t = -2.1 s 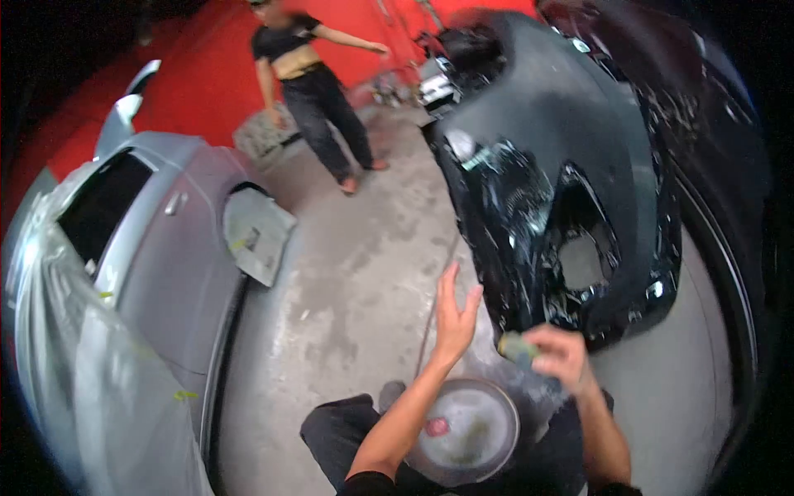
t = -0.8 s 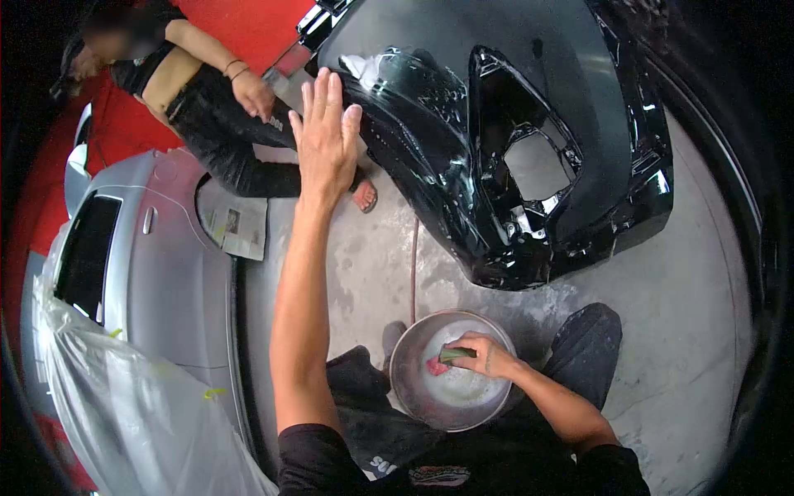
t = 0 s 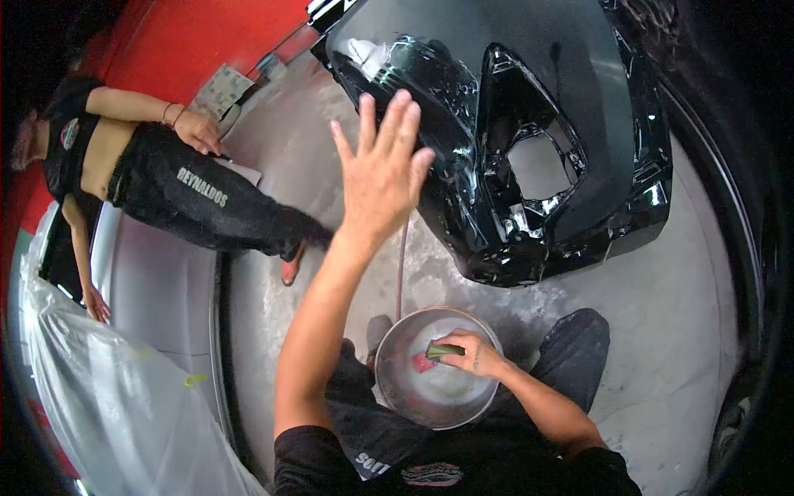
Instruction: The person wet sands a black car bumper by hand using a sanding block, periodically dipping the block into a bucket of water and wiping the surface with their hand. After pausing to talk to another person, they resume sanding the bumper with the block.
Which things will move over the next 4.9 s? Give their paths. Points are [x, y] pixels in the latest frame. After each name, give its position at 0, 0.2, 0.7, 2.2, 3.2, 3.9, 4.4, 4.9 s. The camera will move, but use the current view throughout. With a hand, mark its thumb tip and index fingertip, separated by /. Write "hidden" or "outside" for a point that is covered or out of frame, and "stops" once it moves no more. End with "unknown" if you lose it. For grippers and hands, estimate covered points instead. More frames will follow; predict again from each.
green sanding block wrapped in sandpaper: [443, 352] [443, 351] [446, 352] [573, 265] [614, 17] [613, 20] [616, 29] [618, 51]
left hand: [429, 152]/[413, 101] [414, 116]/[390, 71] [472, 222]/[482, 181] [468, 269]/[445, 245] [484, 274]/[480, 261] stops
right hand: [443, 358]/[436, 341] [443, 357]/[436, 340] [444, 356]/[437, 341] [572, 289]/[582, 253] [621, 46]/[611, 10] [618, 47]/[612, 16] [625, 51]/[615, 21] [627, 77]/[618, 49]

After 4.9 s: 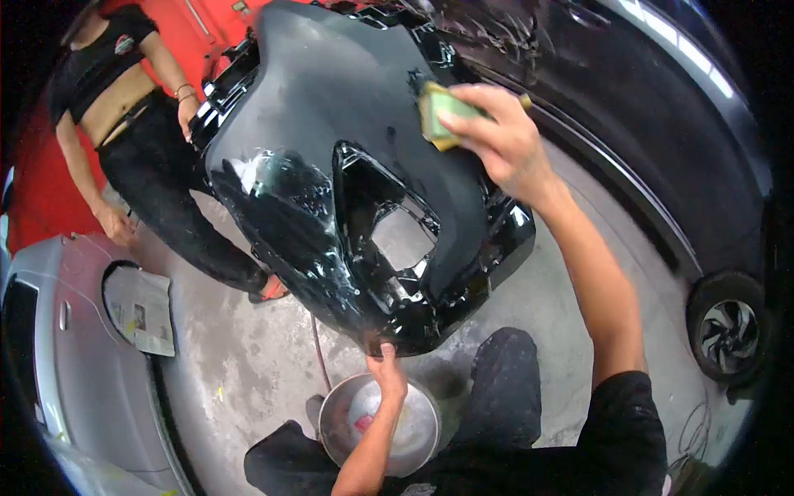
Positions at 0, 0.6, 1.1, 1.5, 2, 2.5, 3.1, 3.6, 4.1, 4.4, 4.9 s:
green sanding block wrapped in sandpaper: [448, 117] [444, 110] [425, 84] [427, 75] [447, 107] [433, 80] [417, 72] [442, 113] [413, 73] [419, 76] [443, 108]
right hand: [461, 136]/[445, 117] [458, 127]/[441, 109] [442, 100]/[422, 80] [435, 98]/[422, 73] [451, 128]/[442, 105] [434, 110]/[426, 82] [428, 94]/[412, 73] [449, 135]/[434, 114] [431, 91]/[408, 74] [432, 93]/[413, 75] [452, 127]/[439, 108]

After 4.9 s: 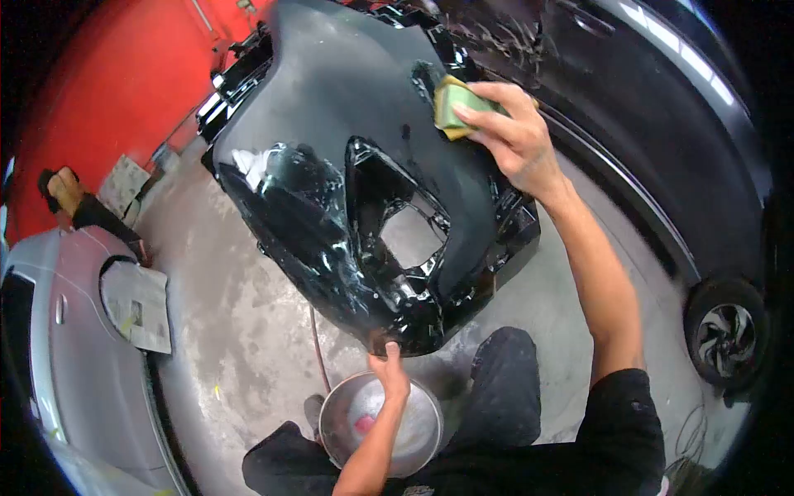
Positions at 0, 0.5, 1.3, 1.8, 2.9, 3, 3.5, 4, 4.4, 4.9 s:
green sanding block wrapped in sandpaper: [462, 108] [449, 70] [461, 360] [455, 357] [430, 401] [413, 406] [384, 413] [357, 418] [353, 399] [353, 398]
left hand: [387, 337]/[380, 327] [391, 337]/[380, 326] [376, 191]/[357, 140] [434, 107]/[429, 55] [357, 350]/[357, 344] [349, 376]/[351, 370] [365, 390]/[353, 390] [338, 407]/[355, 397] [348, 407]/[335, 386] [337, 397]/[338, 382]
right hand: [469, 127]/[458, 107] [456, 88]/[443, 63] [453, 345]/[451, 316] [449, 341]/[448, 309] [426, 385]/[419, 377] [401, 392]/[395, 384] [386, 393]/[382, 388] [364, 415]/[342, 408] [365, 395]/[350, 386] [354, 401]/[351, 383]

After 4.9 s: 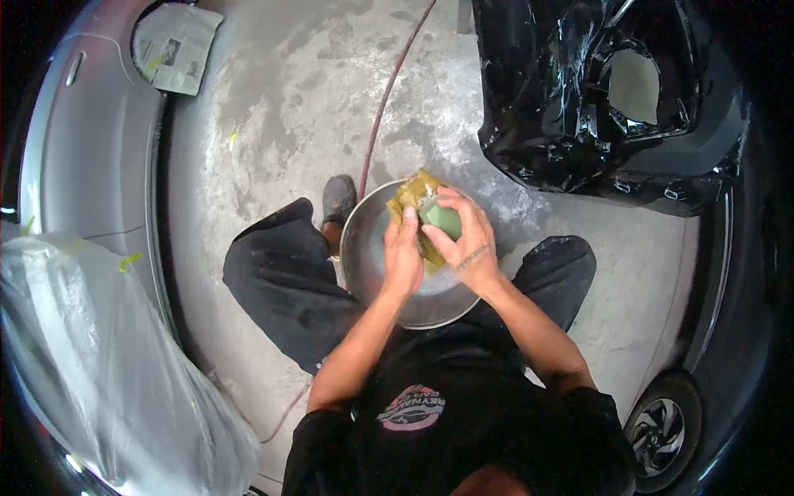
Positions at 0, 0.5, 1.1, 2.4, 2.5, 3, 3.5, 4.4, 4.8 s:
green sanding block wrapped in sandpaper: [431, 218] [437, 201] [442, 212] [737, 220] [762, 205] hidden hidden hidden hidden
left hand: [411, 207]/[417, 187] [396, 198]/[403, 181] [419, 208]/[439, 191] [636, 205]/[654, 152] [676, 179]/[682, 117] [679, 158]/[661, 101] [676, 152]/[657, 100] [681, 152]/[665, 105] [674, 148]/[658, 101]
right hand: [431, 223]/[441, 199] [447, 203]/[456, 177] [445, 200]/[446, 181] [719, 234]/[749, 221] unknown

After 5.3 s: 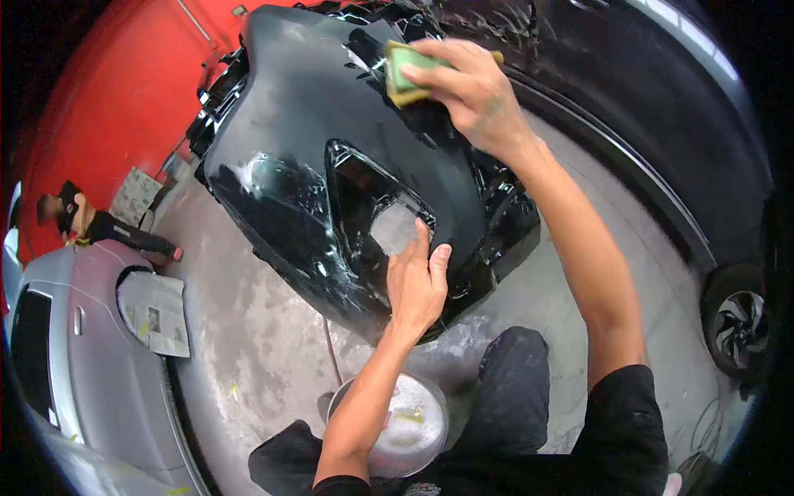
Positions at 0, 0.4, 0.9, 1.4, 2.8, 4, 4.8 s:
green sanding block wrapped in sandpaper: [416, 73] [415, 75] [435, 103] [415, 75] [439, 102] [452, 365] [465, 354]
left hand: [445, 244]/[420, 221] [442, 243]/[418, 218] [441, 242]/[416, 218] [442, 243]/[418, 218] [441, 241]/[420, 218] [364, 114]/[413, 61] [352, 122]/[401, 67]
right hand: [430, 88]/[408, 69] [438, 94]/[415, 78] [450, 115]/[432, 101] [431, 89]/[410, 73] [453, 119]/[430, 99] [445, 352]/[454, 317] [457, 349]/[455, 318]

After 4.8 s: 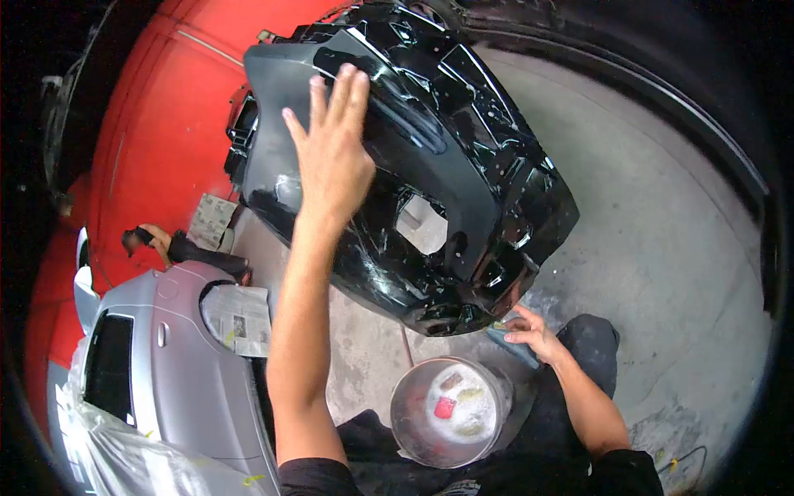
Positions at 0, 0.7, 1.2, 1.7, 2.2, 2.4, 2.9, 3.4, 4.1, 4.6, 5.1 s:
green sanding block wrapped in sandpaper: [517, 341] [515, 339] [515, 340] [512, 341] [513, 341] [513, 339] [513, 340] [458, 153] [369, 77] [405, 106] [359, 70]
left hand: [339, 134]/[363, 71] [397, 177]/[430, 119] [344, 133]/[369, 70] [352, 141]/[340, 81] [418, 197]/[405, 141] [363, 164]/[338, 108] [441, 255]/[432, 225] [475, 241]/[448, 224] [473, 240]/[452, 230] stops
right hand: [506, 336]/[509, 303] [507, 334]/[512, 302] [507, 335]/[511, 304] [507, 338]/[510, 304] [509, 336]/[509, 306] [508, 335]/[509, 305] [509, 335]/[510, 303] [482, 179]/[456, 143] [390, 88]/[356, 77] [422, 115]/[389, 105] [381, 78]/[348, 69]

